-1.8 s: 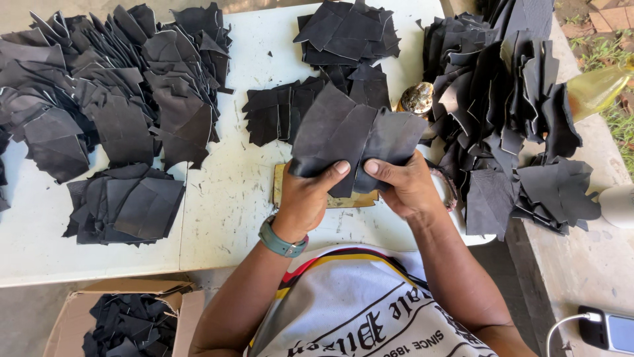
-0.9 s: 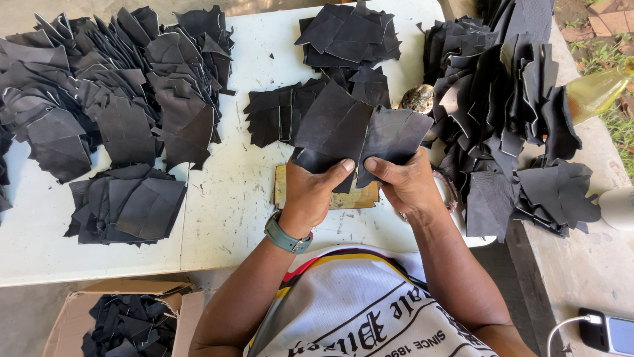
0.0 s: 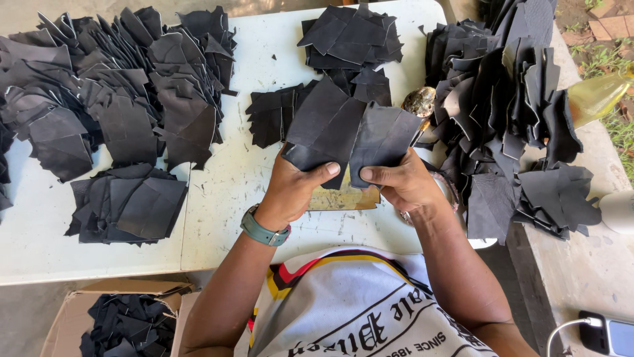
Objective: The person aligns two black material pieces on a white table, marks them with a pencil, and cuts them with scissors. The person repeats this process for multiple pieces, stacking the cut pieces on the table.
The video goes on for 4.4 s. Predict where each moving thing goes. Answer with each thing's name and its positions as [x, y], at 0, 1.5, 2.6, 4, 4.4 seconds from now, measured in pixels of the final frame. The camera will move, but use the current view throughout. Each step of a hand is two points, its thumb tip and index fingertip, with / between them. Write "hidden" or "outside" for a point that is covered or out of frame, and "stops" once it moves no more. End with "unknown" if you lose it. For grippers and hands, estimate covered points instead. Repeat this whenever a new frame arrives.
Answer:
black leather patchwork panel: [351, 132] [355, 131] [350, 164] [357, 188] [356, 186]
left hand: [336, 167]/[331, 131] [340, 175]/[333, 141] [305, 154]/[331, 141] [351, 159]/[354, 150] [350, 155]/[352, 147]
right hand: [363, 172]/[362, 139] [358, 176]/[360, 142] [360, 197]/[360, 164] [366, 158]/[368, 152] [366, 157]/[368, 149]

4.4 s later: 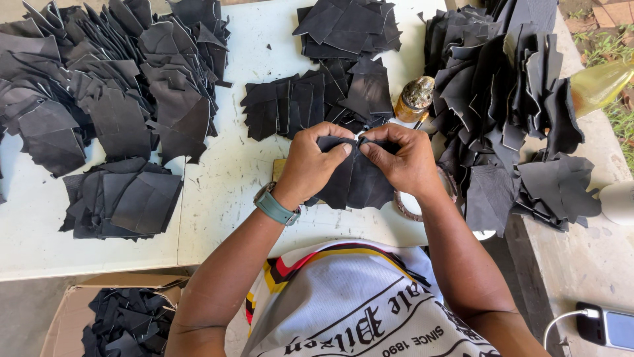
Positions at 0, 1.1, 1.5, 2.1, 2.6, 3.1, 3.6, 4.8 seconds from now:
black leather patchwork panel: [354, 178] [332, 171] [330, 166] [333, 166] stops
left hand: [348, 147]/[350, 139] [311, 168]/[304, 138] [324, 186]/[321, 166] [326, 189]/[327, 174] stops
right hand: [364, 148]/[365, 141] [349, 189]/[351, 144] [330, 186]/[326, 144] [336, 189]/[331, 157] [348, 200]/[341, 163] [352, 209]/[348, 169] stops

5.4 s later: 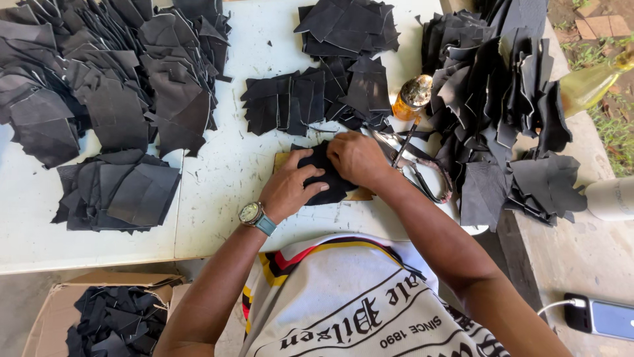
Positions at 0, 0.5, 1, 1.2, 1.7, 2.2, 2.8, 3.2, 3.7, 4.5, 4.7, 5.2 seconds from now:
black leather patchwork panel: [331, 171] [327, 172] [328, 168] [330, 164] [332, 165] [331, 168] [324, 170] [327, 176] [329, 175] [327, 173] [320, 174] [304, 148]
black pencil: [404, 145] [404, 145] [404, 145] [404, 145] [404, 145] [343, 160] [329, 152] [321, 153] [320, 152] [322, 145] [331, 136] [372, 148]
left hand: [327, 185]/[321, 172] [325, 187]/[320, 174] [327, 184]/[322, 171] [323, 187]/[318, 174] [324, 185]/[319, 172] [321, 189]/[318, 175] [321, 189]/[311, 152] [323, 187]/[318, 172] [324, 186]/[320, 170] [322, 187]/[317, 157] [315, 178]/[295, 131] [280, 156]/[278, 140]
right hand: [332, 160]/[334, 157] [335, 162]/[340, 162] [340, 174]/[329, 152] [339, 194]/[333, 166] [352, 208]/[341, 184] [340, 203]/[334, 173] [341, 170]/[338, 159] [331, 160]/[334, 160] [331, 158]/[335, 158] [337, 154]/[328, 137] [337, 146]/[336, 139] [365, 160]/[368, 147]

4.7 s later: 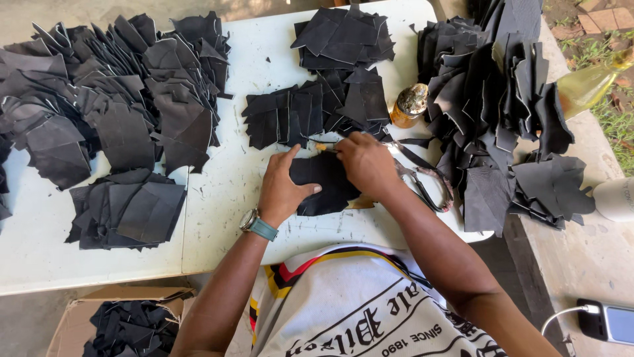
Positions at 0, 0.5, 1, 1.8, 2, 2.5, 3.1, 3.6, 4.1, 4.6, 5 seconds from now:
black leather patchwork panel: [324, 183] [306, 159] [317, 131] [300, 161] [306, 160] [281, 140] [269, 114] [283, 98] [294, 96] [292, 102] [290, 105]
black pencil: [329, 148] [369, 159] [337, 218] stops
large scissors with wrapped handles: [416, 176] [416, 176] [416, 176] [416, 176] [416, 176] [401, 173] [410, 170] [360, 172] [357, 168] [356, 173] [356, 174]
left hand: [319, 188]/[297, 142] [284, 168]/[281, 152] [313, 172]/[310, 150] [321, 190]/[315, 166] [320, 191]/[320, 171] [307, 170]/[306, 153] [287, 139]/[288, 130] [298, 128]/[302, 113] [264, 154]/[316, 111] [341, 135]/[334, 122] [338, 136]/[334, 131]
right hand: [339, 155]/[338, 148] [367, 168]/[370, 155] [342, 164]/[336, 159] [365, 147]/[355, 128] [366, 141]/[358, 121] [418, 204]/[430, 181] [404, 211]/[408, 192] [342, 181]/[344, 182] [338, 173]/[341, 181] [335, 178]/[340, 179] [338, 177]/[344, 183]

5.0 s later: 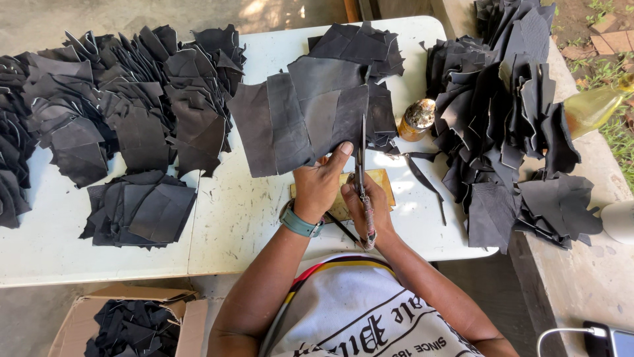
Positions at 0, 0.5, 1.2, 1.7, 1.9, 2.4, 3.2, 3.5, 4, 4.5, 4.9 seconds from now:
black leather patchwork panel: [300, 116] [291, 123] [312, 134] [321, 157] [322, 158] [310, 144] [327, 161] [323, 159] [320, 157] [336, 203] [337, 210]
yellow rectangular template: [342, 197] [342, 197] [342, 197] [342, 197] [342, 197] [342, 197] [342, 197] [342, 197] [342, 197] [342, 197] [379, 183]
large scissors with wrapped handles: [362, 184] [356, 184] [373, 177] [388, 184] [386, 180] [375, 181] [391, 175] [388, 176] [389, 172] [412, 165] [403, 157]
left hand: [346, 147]/[343, 142] [334, 144]/[329, 141] [346, 166]/[341, 153] [352, 178]/[350, 170] [352, 177]/[350, 168] [339, 164]/[338, 159] [354, 183]/[353, 173] [351, 180]/[349, 171] [346, 176]/[345, 171] [331, 194]/[335, 172] [328, 197]/[332, 181]
right hand: [344, 187]/[350, 193] [340, 192]/[348, 197] [352, 184]/[353, 193] [361, 185]/[357, 169] [359, 180]/[358, 182] [353, 192]/[356, 196] [364, 178]/[363, 189] [363, 187]/[361, 175] [371, 182]/[371, 185] [413, 188]/[430, 168] [382, 200]/[391, 177]

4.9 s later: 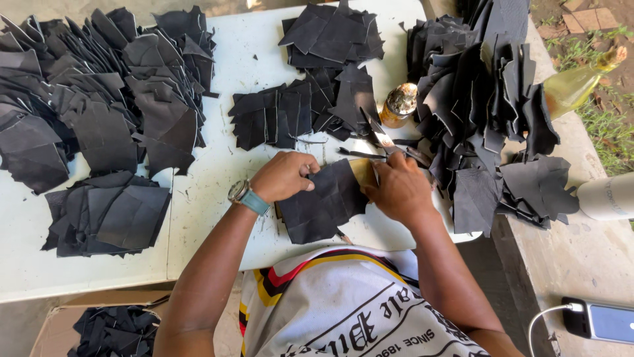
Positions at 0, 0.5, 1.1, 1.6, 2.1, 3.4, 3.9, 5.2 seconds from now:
black leather patchwork panel: [322, 200] [330, 180] [341, 159] [345, 130] [358, 123] [339, 139] [343, 148] [342, 80]
yellow rectangular template: [363, 175] [367, 153] [291, 182] [277, 126] [283, 120] [267, 127] [274, 146] [320, 185]
large scissors with wrapped handles: [386, 144] [396, 185] stops
left hand: [312, 188]/[315, 171] [315, 164]/[316, 150] [330, 138]/[329, 123] [297, 146]/[294, 131] [301, 137]/[302, 126] [282, 143]/[282, 132] [291, 159]/[291, 148] [305, 99]/[307, 91]
right hand: [366, 188]/[375, 164] [368, 152]/[369, 143] [371, 147]/[372, 124] [385, 120]/[389, 103] [397, 113]/[403, 98] [469, 105]/[391, 91] [379, 143]/[376, 113] [404, 136]/[398, 122]

